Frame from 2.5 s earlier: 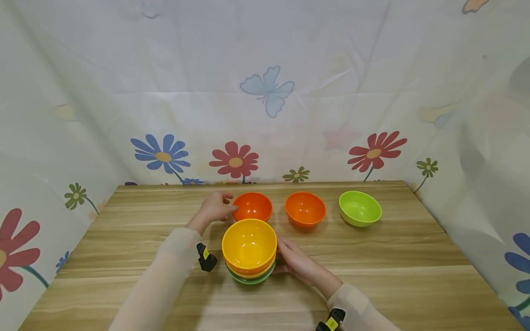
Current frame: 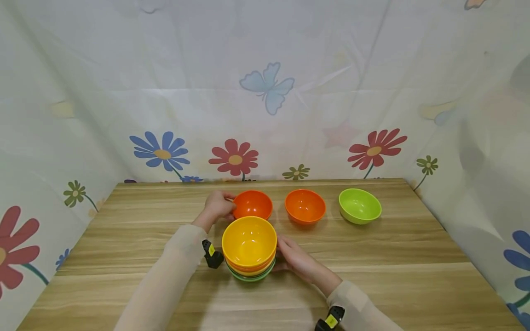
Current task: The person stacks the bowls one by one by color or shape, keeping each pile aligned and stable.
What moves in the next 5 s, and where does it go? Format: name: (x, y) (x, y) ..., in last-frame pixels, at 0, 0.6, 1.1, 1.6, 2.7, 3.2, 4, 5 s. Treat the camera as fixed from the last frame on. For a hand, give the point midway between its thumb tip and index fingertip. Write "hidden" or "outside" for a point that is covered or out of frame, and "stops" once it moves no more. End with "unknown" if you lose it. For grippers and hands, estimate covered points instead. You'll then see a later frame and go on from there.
dark orange plastic bowl: (252, 205) (243, 203) (232, 202) (223, 200) (222, 199) (229, 206) (242, 222) (249, 237)
left hand: (242, 202) (232, 198) (222, 194) (215, 189) (217, 182) (224, 186) (239, 201) (246, 214)

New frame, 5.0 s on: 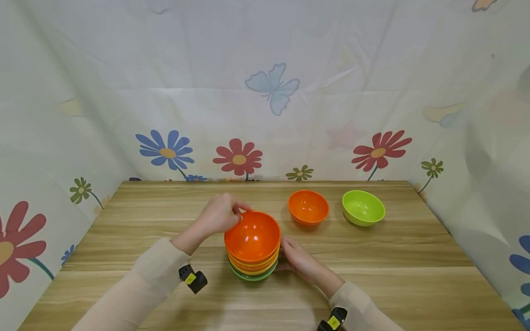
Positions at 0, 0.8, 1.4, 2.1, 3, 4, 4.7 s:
left hand: (249, 213) (249, 214) (249, 214) (247, 211) (235, 220) (236, 232) (238, 233)

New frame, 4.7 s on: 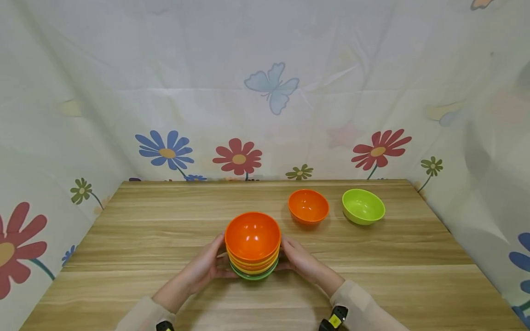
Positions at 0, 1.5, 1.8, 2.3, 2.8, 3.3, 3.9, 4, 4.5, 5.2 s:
right hand: (275, 233) (281, 230) (282, 229) (288, 224) (295, 215) (305, 206) (315, 197) (316, 196) (320, 195) (324, 196)

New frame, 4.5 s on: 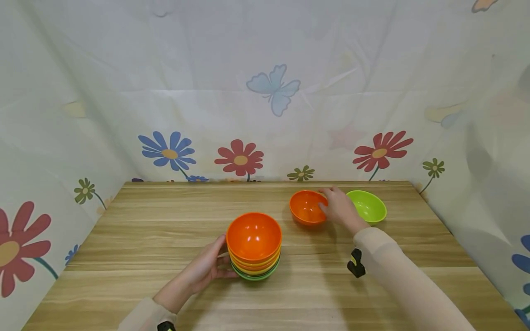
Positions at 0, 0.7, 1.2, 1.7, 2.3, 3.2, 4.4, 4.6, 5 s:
orange plastic bowl: (309, 209) (309, 209) (309, 209) (309, 208) (309, 208) (307, 209) (302, 205) (302, 204) (299, 200)
right hand: (321, 196) (325, 197) (327, 199) (328, 201) (329, 201) (327, 200) (317, 189) (315, 187) (312, 182)

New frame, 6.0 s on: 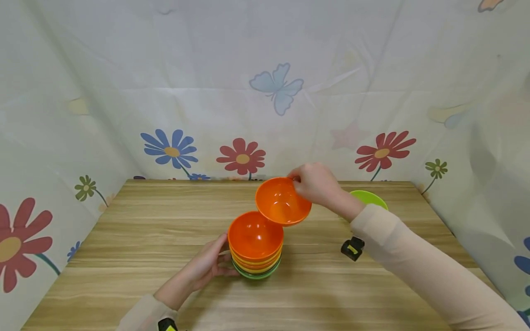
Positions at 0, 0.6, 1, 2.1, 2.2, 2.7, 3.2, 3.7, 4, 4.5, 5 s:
orange plastic bowl: (283, 201) (266, 213) (259, 220) (255, 230) stops
right hand: (294, 180) (277, 189) (271, 196) (268, 204) (268, 205) (267, 205) (267, 206) (267, 206) (267, 207) (265, 206) (273, 198)

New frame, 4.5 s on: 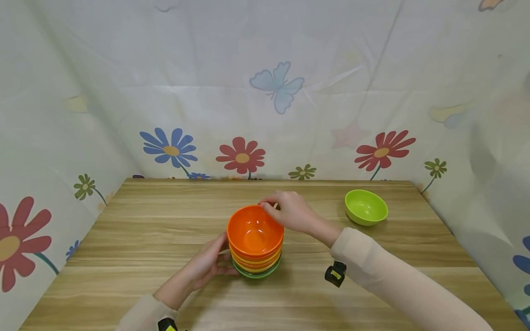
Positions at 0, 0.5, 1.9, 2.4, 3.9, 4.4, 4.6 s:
right hand: (265, 205) (273, 198) (328, 196) (350, 196) (383, 200) stops

